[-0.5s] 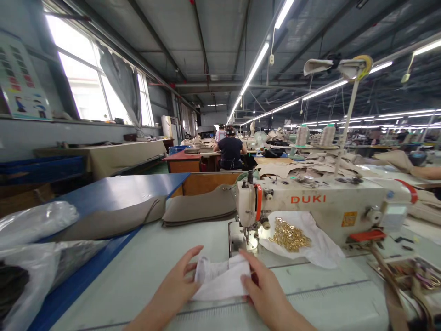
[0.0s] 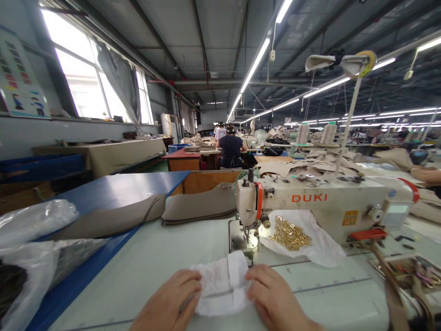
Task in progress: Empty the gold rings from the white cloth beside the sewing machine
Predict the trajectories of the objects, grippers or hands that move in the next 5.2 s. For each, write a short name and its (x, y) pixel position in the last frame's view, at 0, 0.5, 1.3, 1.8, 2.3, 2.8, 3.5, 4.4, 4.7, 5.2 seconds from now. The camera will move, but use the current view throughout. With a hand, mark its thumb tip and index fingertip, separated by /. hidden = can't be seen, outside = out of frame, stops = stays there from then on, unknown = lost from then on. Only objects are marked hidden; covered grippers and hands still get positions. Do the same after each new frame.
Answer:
white wrapping cloth: (222, 284) (216, 290) (227, 298) (222, 288) (224, 293) (223, 290) (223, 289) (210, 290) (204, 286) (198, 291)
bunch of gold rings: hidden hidden hidden hidden hidden (228, 279) (220, 284) (206, 285) (191, 289) (183, 294)
left hand: (198, 297)/(205, 293) (186, 310)/(202, 291) (175, 316)/(188, 294) (180, 290)/(185, 297) (177, 292)/(182, 292) (174, 291)/(181, 287) (188, 249)/(183, 255) (166, 309)/(176, 299) (151, 304)/(167, 295) (174, 261)/(177, 266)
right hand: (259, 294)/(248, 303) (236, 295)/(240, 283) (272, 287)/(249, 253) (253, 267)/(254, 284) (253, 250)/(252, 265) (256, 247)/(255, 263) (258, 248)/(252, 260) (242, 269)/(241, 273) (241, 250)/(247, 260) (246, 264)/(228, 256)

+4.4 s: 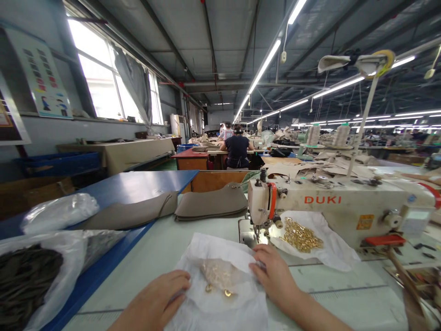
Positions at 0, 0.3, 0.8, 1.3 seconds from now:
white wrapping cloth: (220, 285) (213, 280) (206, 286) (192, 290)
bunch of gold rings: (219, 279) (205, 281) (199, 285) (209, 278)
left hand: (182, 297)/(191, 289) (169, 292)/(183, 285) (191, 253)/(193, 258) (187, 240)/(191, 240)
right hand: (254, 265)/(253, 270) (253, 247)/(258, 257) (258, 261)/(240, 252) (216, 290)/(230, 280)

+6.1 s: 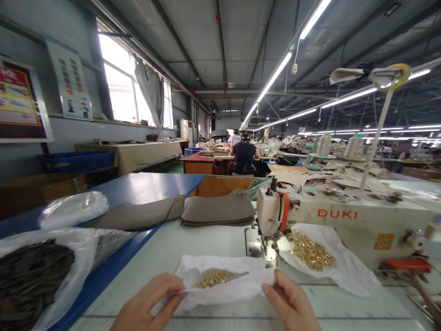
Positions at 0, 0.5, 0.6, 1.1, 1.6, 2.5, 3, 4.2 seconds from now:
white wrapping cloth: (224, 281) (224, 297) (221, 296) (227, 296) (236, 286) (297, 284) (347, 240) (340, 239)
bunch of gold rings: (214, 279) (218, 294) (218, 294) (223, 283) hidden hidden hidden (324, 255)
right hand: (262, 285)/(261, 295) (269, 278)/(256, 273) (260, 289)/(248, 257) (246, 268)/(242, 279) (290, 325)/(263, 262) (310, 271)/(305, 272) (369, 221)/(365, 224) (356, 209)/(345, 209)

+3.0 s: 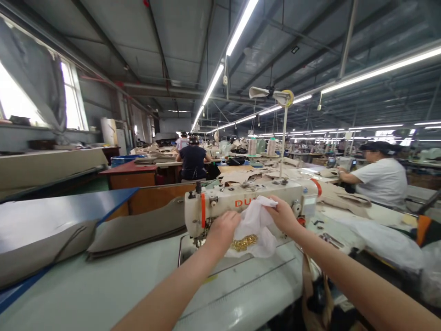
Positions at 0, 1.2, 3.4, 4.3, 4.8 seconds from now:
white wrapping cloth: (255, 223) (251, 224) (259, 253) (260, 226) (264, 228)
bunch of gold rings: hidden (242, 241) (264, 255) (241, 245) hidden
left hand: (234, 222)/(240, 226) (230, 226)/(232, 224) (216, 276)/(235, 268) (239, 264)/(244, 269) unknown
right hand: (266, 205)/(265, 208) (256, 199)/(250, 200) (284, 224)/(282, 226) (273, 194)/(272, 198) (278, 197)/(275, 200)

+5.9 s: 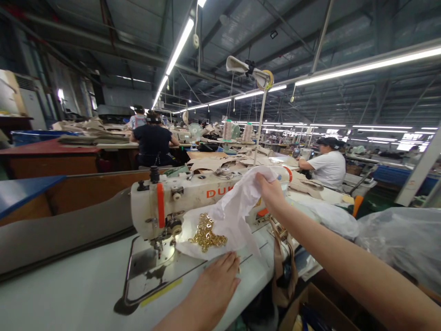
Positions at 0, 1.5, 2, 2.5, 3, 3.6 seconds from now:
white wrapping cloth: (238, 210) (106, 283) (68, 288) (41, 291) stops
right hand: (257, 174)/(254, 177) (187, 183)/(181, 180) unknown

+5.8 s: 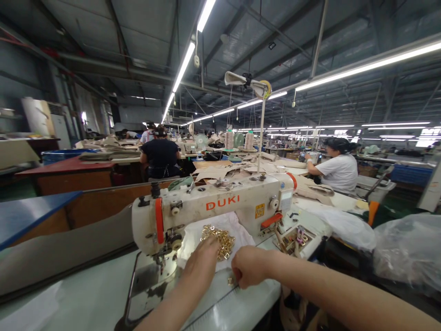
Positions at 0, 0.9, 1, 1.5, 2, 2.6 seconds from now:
left hand: (215, 252)/(222, 255) (216, 249)/(221, 253) (213, 248)/(219, 251) (236, 287)/(242, 297) (239, 282)/(245, 287) (205, 246)/(212, 243)
right hand: (243, 285)/(238, 281) (242, 283)/(239, 284) (242, 283)/(239, 286) (227, 241)/(226, 244) (239, 263)/(235, 258) (242, 246)/(242, 252)

